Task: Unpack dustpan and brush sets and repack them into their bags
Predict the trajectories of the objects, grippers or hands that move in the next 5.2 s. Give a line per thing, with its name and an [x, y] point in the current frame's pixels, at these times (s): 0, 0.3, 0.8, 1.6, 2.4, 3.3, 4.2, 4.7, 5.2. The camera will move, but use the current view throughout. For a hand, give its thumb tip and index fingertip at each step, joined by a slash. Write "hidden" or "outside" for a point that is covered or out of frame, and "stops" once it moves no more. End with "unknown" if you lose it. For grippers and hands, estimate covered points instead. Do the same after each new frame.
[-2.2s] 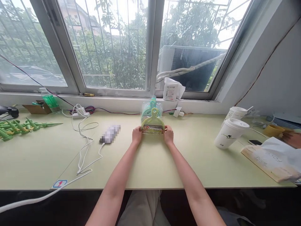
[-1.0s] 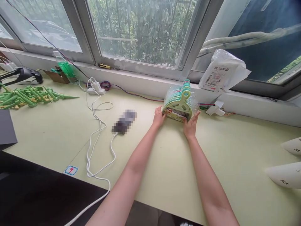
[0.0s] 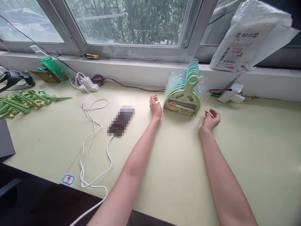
light green dustpan: [183, 99] [183, 99] [183, 102] [162, 111] [150, 106] [151, 107] [154, 107] [176, 128] [182, 135]
green hand brush with grey bristles: [183, 100] [183, 100] [183, 103] [162, 113] [150, 108] [151, 109] [155, 109] [177, 131] [183, 136]
clear plastic bag: [183, 100] [183, 100] [183, 104] [162, 116] [151, 112] [152, 113] [156, 114] [175, 143] [176, 146]
colorful paper label card: [179, 109] [179, 109] [180, 110] [161, 123] [153, 119] [154, 119] [158, 119] [178, 139] [186, 144]
left hand: [158, 104]/[158, 96] [160, 102]/[162, 98] [166, 108]/[163, 103] [155, 117]/[153, 113] [145, 114]/[141, 110] [147, 113]/[142, 110] [145, 112]/[147, 110] [165, 132]/[163, 119] [156, 122]/[158, 118]
right hand: [211, 110]/[211, 110] [207, 115]/[208, 110] [192, 114]/[195, 110] [189, 116]/[182, 110] [184, 112]/[177, 103] [183, 105]/[179, 104] [183, 122]/[176, 116] [188, 137]/[187, 135] [194, 142]/[196, 135]

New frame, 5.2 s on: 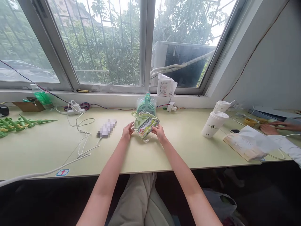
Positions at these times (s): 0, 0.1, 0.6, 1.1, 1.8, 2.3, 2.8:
light green dustpan: [145, 124] [144, 124] [150, 122] [147, 125] [142, 127] [144, 131] [143, 130]
green hand brush with grey bristles: [145, 124] [144, 124] [150, 122] [147, 125] [142, 127] [145, 132] hidden
clear plastic bag: [141, 126] [136, 123] [121, 120] [117, 116] stops
colorful paper label card: [149, 129] [148, 128] [153, 127] [150, 129] [148, 132] [184, 127] [184, 127]
left hand: [132, 123]/[133, 122] [125, 123]/[126, 121] [120, 123]/[123, 122] [122, 123]/[120, 121] [136, 124]/[136, 123] [143, 125]/[144, 126] [136, 125]/[139, 124]
right hand: [152, 127]/[153, 124] [152, 127]/[152, 124] [156, 127]/[157, 124] [153, 128]/[154, 125] [152, 130]/[153, 131] [152, 127]/[151, 128] unknown

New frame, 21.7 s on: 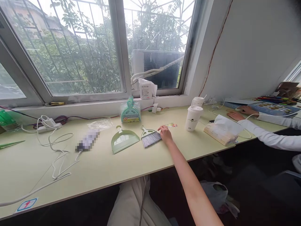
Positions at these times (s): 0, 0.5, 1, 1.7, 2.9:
light green dustpan: [124, 140] [124, 140] [124, 140] [127, 140] [145, 144]
green hand brush with grey bristles: [150, 137] [149, 137] [147, 138] [152, 138] [146, 143]
right hand: [163, 131]/[158, 131] [162, 131]/[157, 131] [149, 134]/[151, 132] [146, 133]/[148, 133] [138, 138]/[139, 138]

